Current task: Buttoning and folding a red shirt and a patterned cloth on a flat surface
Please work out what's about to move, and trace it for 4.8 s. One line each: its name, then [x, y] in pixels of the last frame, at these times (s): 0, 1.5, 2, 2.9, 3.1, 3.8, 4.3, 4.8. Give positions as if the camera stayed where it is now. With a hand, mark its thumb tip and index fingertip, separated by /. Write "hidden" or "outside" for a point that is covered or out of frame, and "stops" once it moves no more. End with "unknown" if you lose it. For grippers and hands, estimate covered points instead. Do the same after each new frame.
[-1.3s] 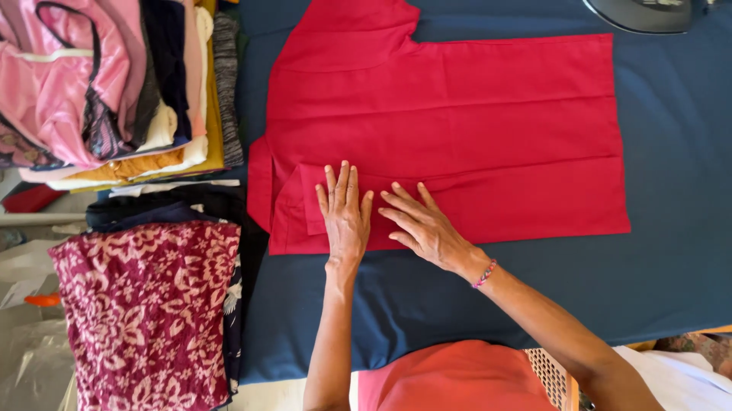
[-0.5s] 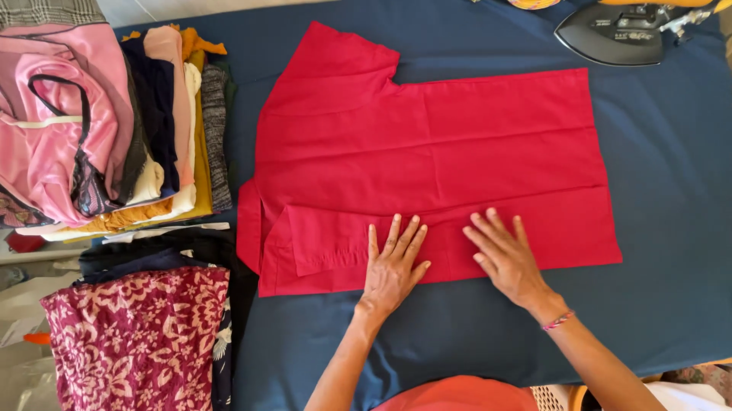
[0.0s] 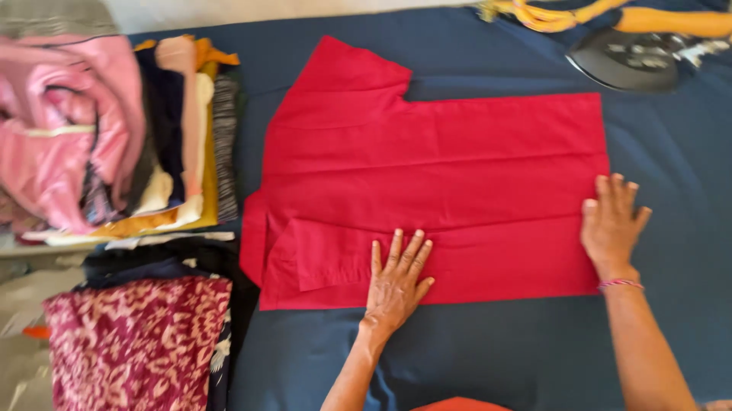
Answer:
red button-up shirt: [429, 192] [421, 223] [425, 242] [426, 232] [416, 233] stops
left hand: [433, 280]/[428, 241] [286, 153]/[260, 165] [306, 271]/[296, 276] [327, 277]/[320, 270] [318, 282]/[323, 281] [311, 259]/[317, 255] [309, 230]/[291, 216] [331, 249]/[324, 239]
right hand: [589, 203]/[602, 179] [613, 175]/[617, 168] [591, 238]/[589, 233] [406, 243]/[406, 227] [408, 264]/[405, 266] [407, 254]/[409, 252] [426, 232]/[425, 226] [390, 267]/[380, 234]

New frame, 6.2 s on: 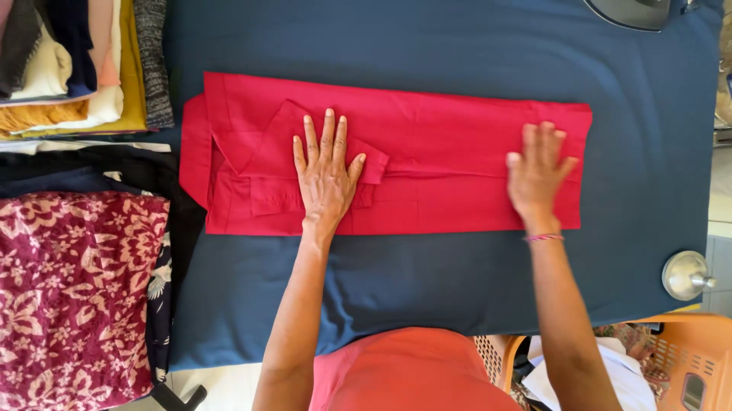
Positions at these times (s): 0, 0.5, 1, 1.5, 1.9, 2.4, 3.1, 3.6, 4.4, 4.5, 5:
red button-up shirt: [389, 160] [388, 169] [389, 169] [384, 153] [376, 148] [404, 137] [302, 141] [271, 146] [282, 131] stops
left hand: [363, 154]/[342, 117] [445, 143]/[427, 106] [461, 144]/[441, 106] [461, 137]/[439, 99] [462, 134]/[440, 96] [473, 118]/[449, 82] [248, 121]/[272, 65] [215, 115]/[236, 93] [208, 112]/[175, 74] [241, 101]/[207, 64] [270, 119]/[236, 85]
right hand: [513, 153]/[528, 126] [569, 163]/[591, 146] [565, 163]/[586, 148] [556, 172]/[576, 164] [574, 162]/[567, 156] [629, 142]/[630, 124] [307, 98]/[316, 53] [353, 116]/[343, 86] [357, 179]/[360, 142] [357, 178]/[361, 140] [361, 171]/[358, 136]

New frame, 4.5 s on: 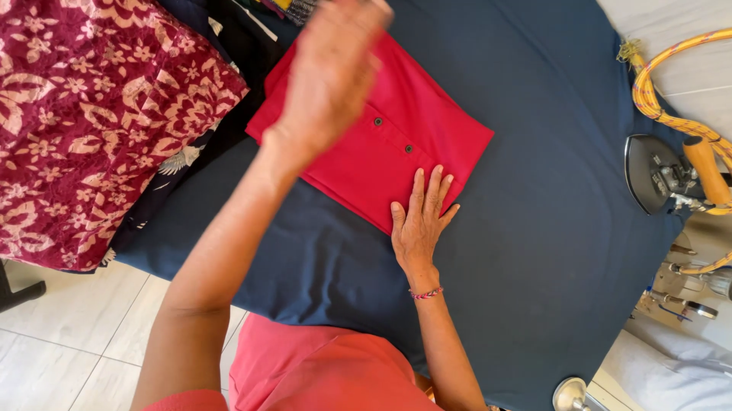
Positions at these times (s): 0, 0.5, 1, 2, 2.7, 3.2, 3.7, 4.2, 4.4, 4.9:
red button-up shirt: [375, 123] [368, 116] [363, 125] [359, 115] [357, 116] [366, 120] [400, 202] [393, 329] [408, 305] [388, 265]
left hand: [374, 71]/[386, 22] [362, 98]/[357, 47] [363, 107]/[367, 66] [361, 65]/[351, 16] [372, 137]/[376, 94] [374, 144]/[383, 101] [368, 256]/[362, 214] [347, 219]/[365, 190] [288, 188]/[339, 163] [260, 203]/[272, 160]
right hand: [394, 200]/[420, 172] [400, 197]/[421, 167] [451, 153]/[459, 136] [394, 172]/[419, 143] [425, 186]/[453, 161] [429, 179]/[438, 169] [435, 267]/[452, 246] outside [485, 400]/[470, 382] [436, 303]/[452, 285]

